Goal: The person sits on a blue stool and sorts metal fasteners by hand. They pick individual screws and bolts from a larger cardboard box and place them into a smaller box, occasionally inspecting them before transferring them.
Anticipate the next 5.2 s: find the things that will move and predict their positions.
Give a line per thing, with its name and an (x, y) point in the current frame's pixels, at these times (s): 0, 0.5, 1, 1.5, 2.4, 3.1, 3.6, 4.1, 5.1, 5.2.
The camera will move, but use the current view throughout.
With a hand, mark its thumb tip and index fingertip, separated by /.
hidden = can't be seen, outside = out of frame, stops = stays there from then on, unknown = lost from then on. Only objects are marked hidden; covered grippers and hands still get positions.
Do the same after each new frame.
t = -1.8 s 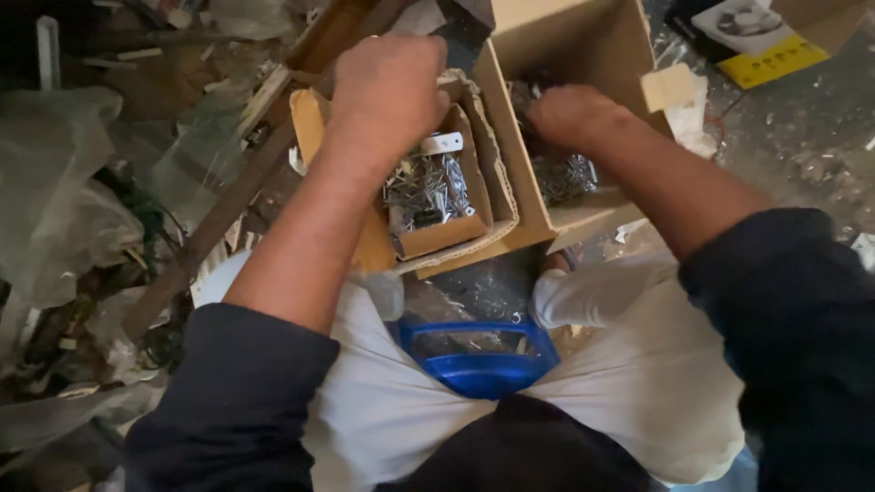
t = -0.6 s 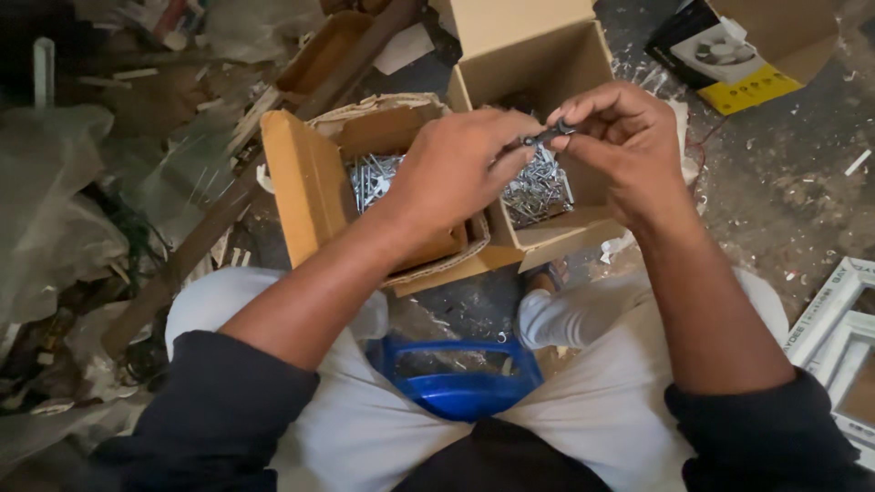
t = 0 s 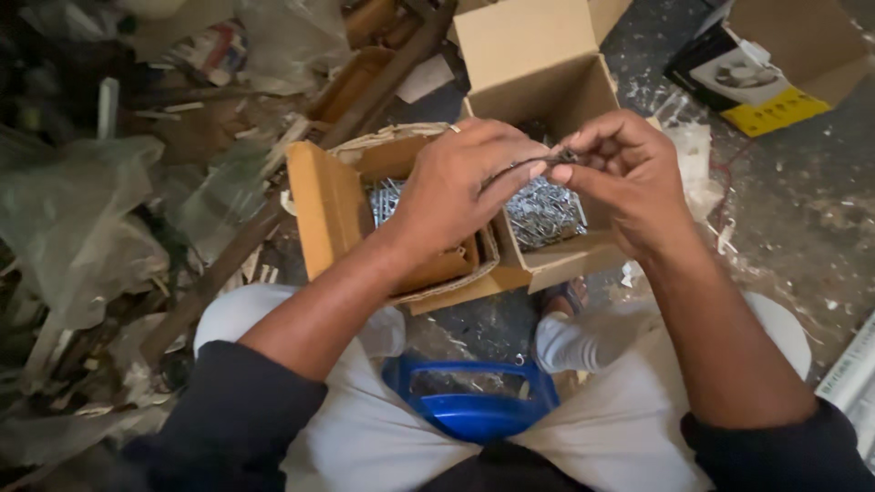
handful of screws and metal bits: hidden hidden hidden hidden hidden hidden (588, 138) (561, 157) (563, 176) (559, 179)
left hand: (533, 171)/(537, 152) (16, 10)/outside unknown
right hand: (564, 172)/(580, 142) (537, 168)/(538, 140) (604, 140)/(616, 118) (566, 166)/(566, 139) (553, 187)/(546, 175) (579, 169)/(584, 161) (603, 134)/(603, 118) (606, 114)/(573, 131) (603, 132)/(570, 146) (600, 134)/(566, 148)

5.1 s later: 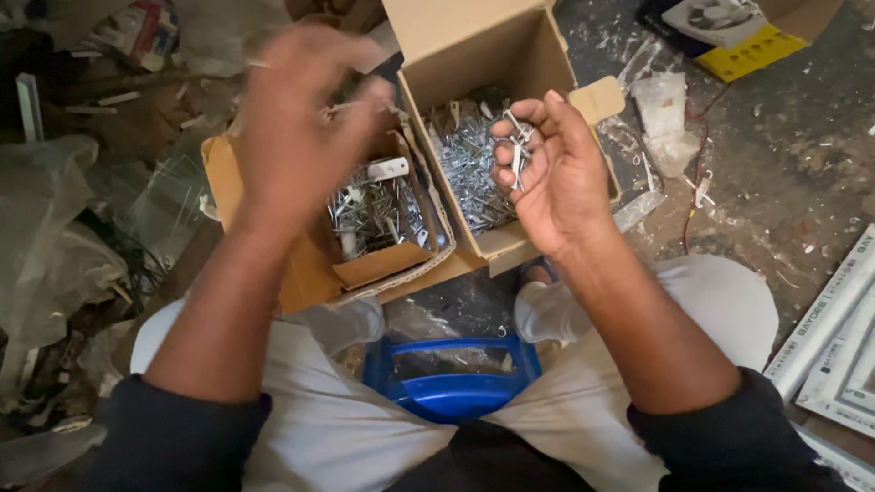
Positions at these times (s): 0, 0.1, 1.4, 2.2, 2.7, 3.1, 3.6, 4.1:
handful of screws and metal bits: (518, 148) (515, 151) hidden hidden (540, 162) (528, 168) (519, 185) (518, 173)
silver screw: hidden hidden (479, 129) (477, 115) (438, 137) hidden hidden hidden
left hand: (376, 93)/(367, 58) (420, 124)/(420, 96) (455, 144)/(449, 99) (460, 137)/(459, 123) (421, 144)/(408, 142) (424, 159)/(419, 118) (485, 192)/(493, 174) (473, 173)/(465, 156)
right hand: (558, 95)/(524, 113) (555, 97)/(519, 115) (500, 128)/(499, 127) (489, 143)/(495, 123) (552, 93)/(525, 106) (574, 86)/(510, 112) (568, 92)/(496, 107) (570, 88)/(499, 105)

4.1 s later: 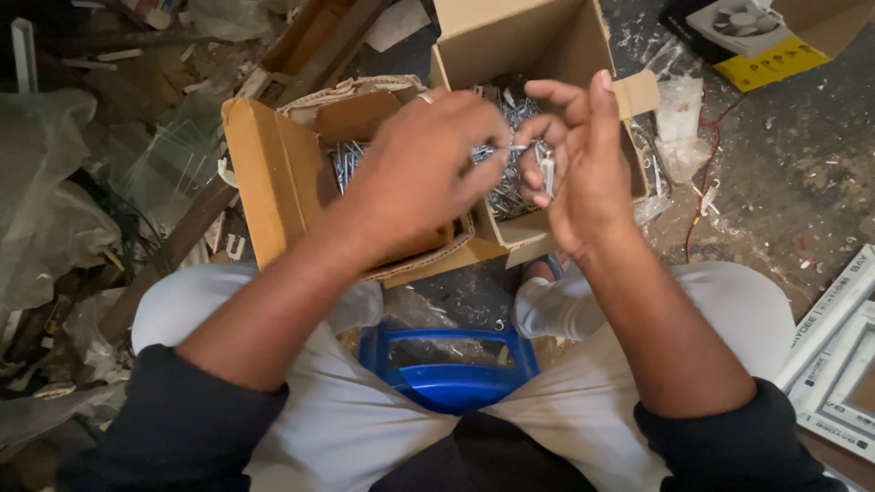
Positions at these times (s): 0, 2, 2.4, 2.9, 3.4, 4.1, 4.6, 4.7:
handful of screws and metal bits: (544, 164) (545, 116) (538, 134) (529, 157) (528, 153) (525, 155) stops
right hand: (610, 80)/(531, 92) (622, 47)/(563, 51) (621, 71)/(557, 63) (610, 86)/(544, 82) (609, 85)/(541, 84) (587, 95)/(521, 98) (605, 89)/(535, 90) (604, 88)/(536, 90)

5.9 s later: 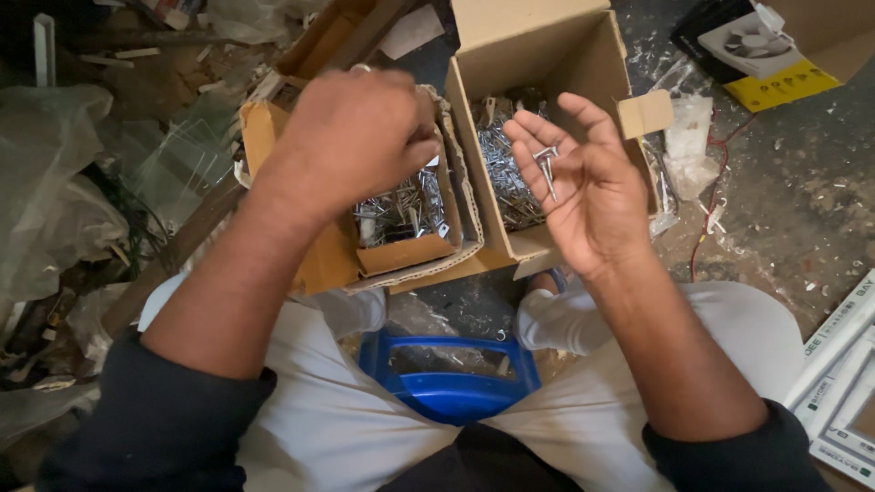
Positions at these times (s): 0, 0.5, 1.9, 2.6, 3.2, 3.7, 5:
handful of screws and metal bits: (547, 167) (537, 182) (546, 184) (549, 185) (552, 185) hidden (535, 178)
left hand: (435, 148)/(420, 131) (518, 175)/(541, 143) (532, 199)/(545, 174) (520, 211)/(527, 184) (461, 121)/(454, 85) (530, 219)/(543, 198) (493, 167)/(504, 136)
right hand: (567, 152)/(564, 98) (545, 168)/(554, 100) (603, 110)/(533, 117) (594, 119)/(513, 119) (636, 105)/(562, 110) (624, 113)/(554, 110) (607, 123)/(566, 96)

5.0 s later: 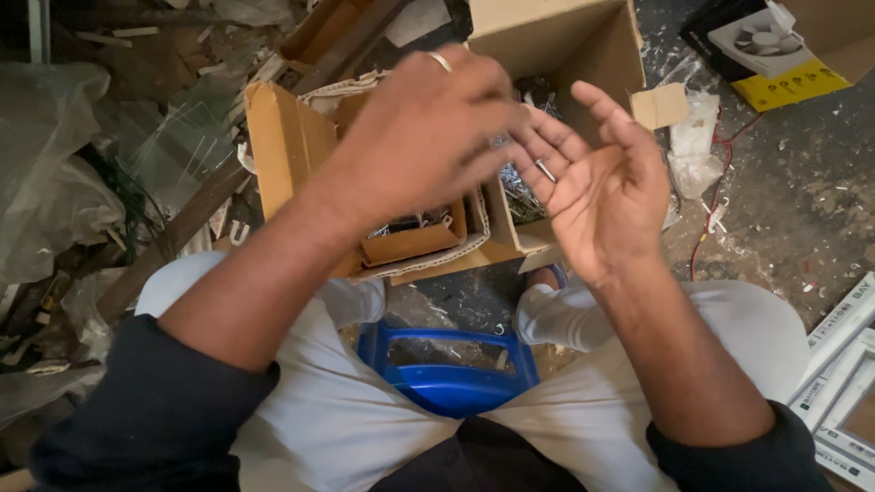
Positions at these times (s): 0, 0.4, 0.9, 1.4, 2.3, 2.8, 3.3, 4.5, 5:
small bunch of screws: hidden hidden hidden hidden hidden hidden (582, 125) (591, 134) (595, 136)
left hand: (505, 157)/(518, 126) (517, 188)/(529, 181) (465, 137)/(487, 125) (427, 105)/(423, 98) (465, 53)/(447, 31) (462, 32)/outside (473, 67)/(455, 51) (523, 140)/(519, 128) (510, 127)/(511, 117)
right hand: (622, 116)/(580, 87) (705, 110)/(597, 62) (702, 95)/(609, 63) (728, 82)/(636, 67) (553, 162)/(551, 139) (562, 145)/(567, 148) (590, 130)/(595, 114) (623, 113)/(592, 95) (626, 114)/(594, 93)

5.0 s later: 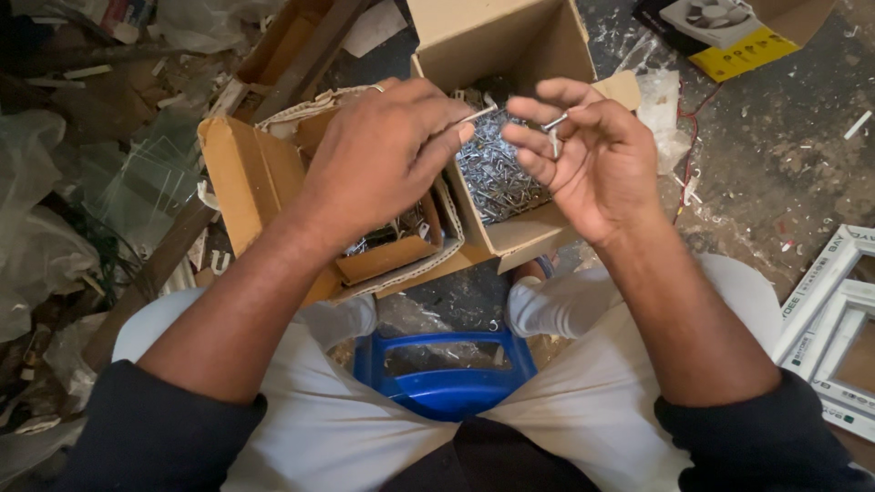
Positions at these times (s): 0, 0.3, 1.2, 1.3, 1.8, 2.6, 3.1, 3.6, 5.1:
small bunch of screws: (554, 130) (585, 127) (568, 149) (578, 138) hidden hidden hidden hidden hidden
long silver screw: (479, 113) (511, 118) (525, 120) (516, 111) (498, 105) hidden hidden hidden hidden
thin silver screw: hidden hidden hidden hidden hidden (523, 110) (493, 140) (496, 150) hidden
left hand: (465, 132)/(467, 122) (502, 136)/(514, 136) (509, 146)/(523, 146) (505, 136)/(518, 135) (491, 128)/(506, 129) (389, 140)/(355, 146) (456, 151)/(446, 124) (491, 169)/(488, 147) (512, 191)/(511, 173)
right hand: (580, 105)/(547, 88) (628, 102)/(591, 127) (608, 112)/(571, 117) (597, 108)/(578, 98) (521, 130)/(519, 117) (547, 114)/(549, 103) (511, 145)/(510, 139) (512, 146)/(508, 151) (591, 108)/(504, 84)

